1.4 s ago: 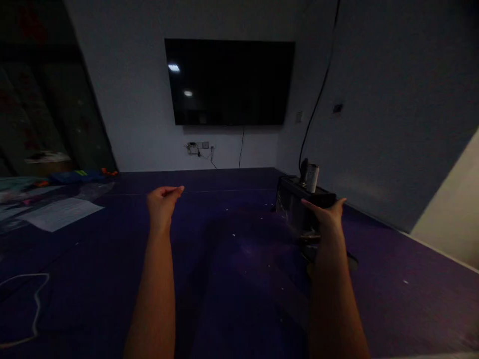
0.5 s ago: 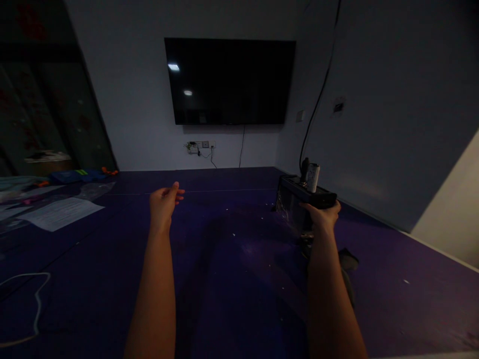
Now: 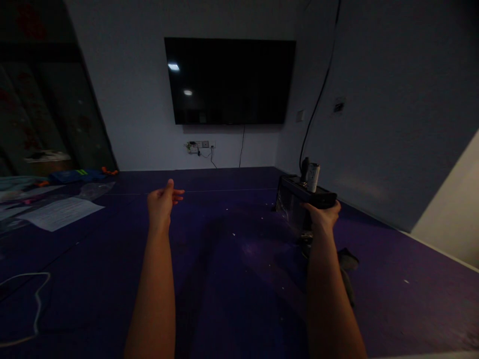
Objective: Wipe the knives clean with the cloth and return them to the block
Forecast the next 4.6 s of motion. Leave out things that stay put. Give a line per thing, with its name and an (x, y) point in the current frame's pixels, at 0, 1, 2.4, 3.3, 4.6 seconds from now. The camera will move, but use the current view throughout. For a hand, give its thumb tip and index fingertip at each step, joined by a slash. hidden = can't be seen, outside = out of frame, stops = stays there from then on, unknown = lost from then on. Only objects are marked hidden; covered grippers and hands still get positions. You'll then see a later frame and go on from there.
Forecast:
black knife block: (301, 206) (301, 206) (259, 198) (198, 207) (175, 206)
steel cleaver with silver handle: (313, 178) (313, 178) (267, 165) (225, 167) (188, 172)
left hand: (174, 182)/(181, 192) (167, 176)/(173, 185) (206, 190)/(196, 186) (168, 185)/(167, 182) (166, 198)/(144, 198)
right hand: (301, 204)/(332, 200) (300, 204)/(332, 200) (268, 193)/(286, 177) (233, 203)/(236, 177) (268, 179)/(264, 179)

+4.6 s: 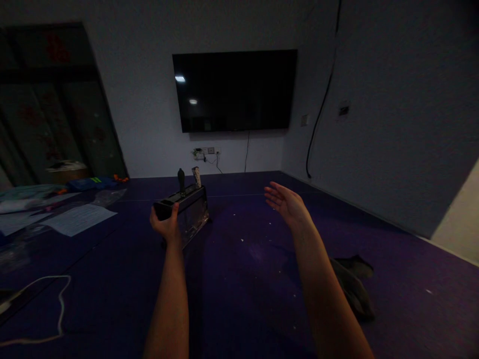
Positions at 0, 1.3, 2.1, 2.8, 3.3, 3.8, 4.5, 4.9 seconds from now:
yellow and grey cloth: (352, 283) hidden (262, 234) (242, 237) (268, 267) (268, 270) stops
steel cleaver with silver handle: (197, 178) (199, 179) (199, 179) (199, 179) (199, 179) (198, 174) (195, 172) (232, 144)
left hand: (176, 205)/(156, 204) (198, 190)/(198, 198) (259, 222)/(251, 201) (248, 206)/(245, 208) (211, 195)/(205, 191) (209, 179)/(207, 178) (202, 150)/(205, 151) (234, 143)/(233, 144)

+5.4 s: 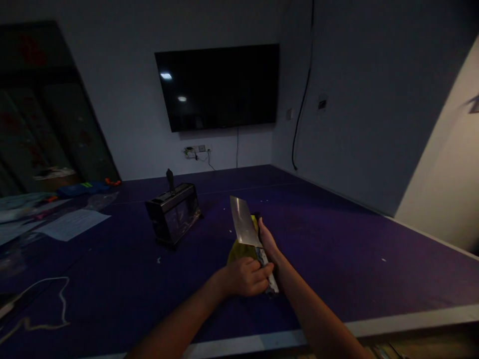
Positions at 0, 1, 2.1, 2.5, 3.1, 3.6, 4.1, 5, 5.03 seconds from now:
yellow and grey cloth: (249, 249) (252, 239) (242, 249) (249, 241) (267, 229) (258, 232) (249, 242) (272, 228) (272, 228)
steel cleaver with silver handle: (248, 232) (226, 226) (226, 217) (236, 219) (248, 230) (241, 225) (235, 218) (251, 231) (251, 232)
left hand: (265, 284)/(261, 283) (246, 245)/(242, 250) (240, 251)/(239, 246) (249, 253)/(244, 247) (254, 267)/(248, 266) (251, 261)/(249, 260) (242, 254)/(242, 252) (251, 266)/(245, 263) (251, 266)/(245, 263)

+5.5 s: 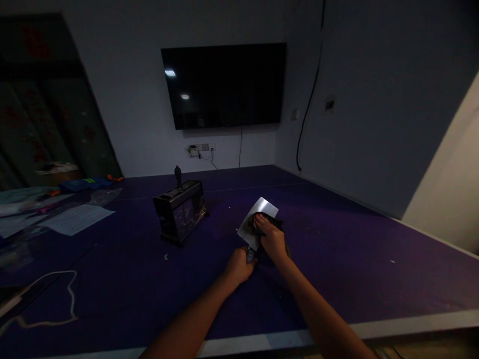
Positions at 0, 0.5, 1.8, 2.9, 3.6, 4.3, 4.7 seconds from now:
yellow and grey cloth: (269, 231) (262, 243) (281, 224) (261, 243) (274, 227) (285, 227) (267, 234)
steel cleaver with silver handle: (254, 225) hidden (260, 237) (258, 219) (260, 237) (263, 233) (246, 224)
right hand: (266, 239)/(250, 221) (252, 252)/(231, 240) (280, 228)/(271, 209) (249, 251)/(230, 240) (274, 232)/(261, 214) (283, 228)/(276, 209) (262, 243)/(244, 229)

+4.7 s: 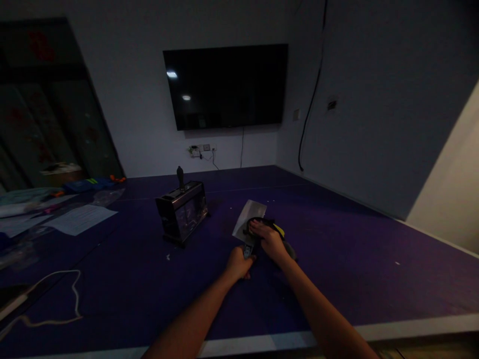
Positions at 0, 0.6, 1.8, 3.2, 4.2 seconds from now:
yellow and grey cloth: (269, 234) hidden (263, 241) (266, 232) (282, 228)
steel cleaver with silver handle: (248, 224) (245, 229) (246, 221) (251, 213) (263, 235)
left hand: (255, 257)/(253, 256) (250, 243)/(245, 252) (246, 237)/(244, 247) (248, 240)/(245, 250) (260, 252)/(253, 259)

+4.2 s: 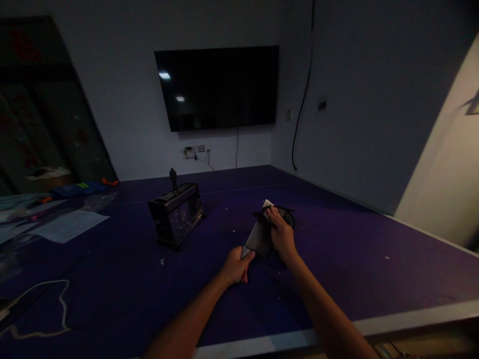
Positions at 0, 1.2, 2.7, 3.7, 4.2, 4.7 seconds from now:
yellow and grey cloth: (277, 227) (276, 229) (254, 236) stops
steel cleaver with silver handle: (258, 235) (260, 241) (203, 166) (176, 176) (162, 181) (164, 181)
left hand: (255, 252)/(249, 259) (260, 258)/(253, 264) (192, 184)/(184, 176) unknown
right hand: (274, 231)/(264, 209) (277, 228)/(268, 208) (259, 240)/(247, 225) stops

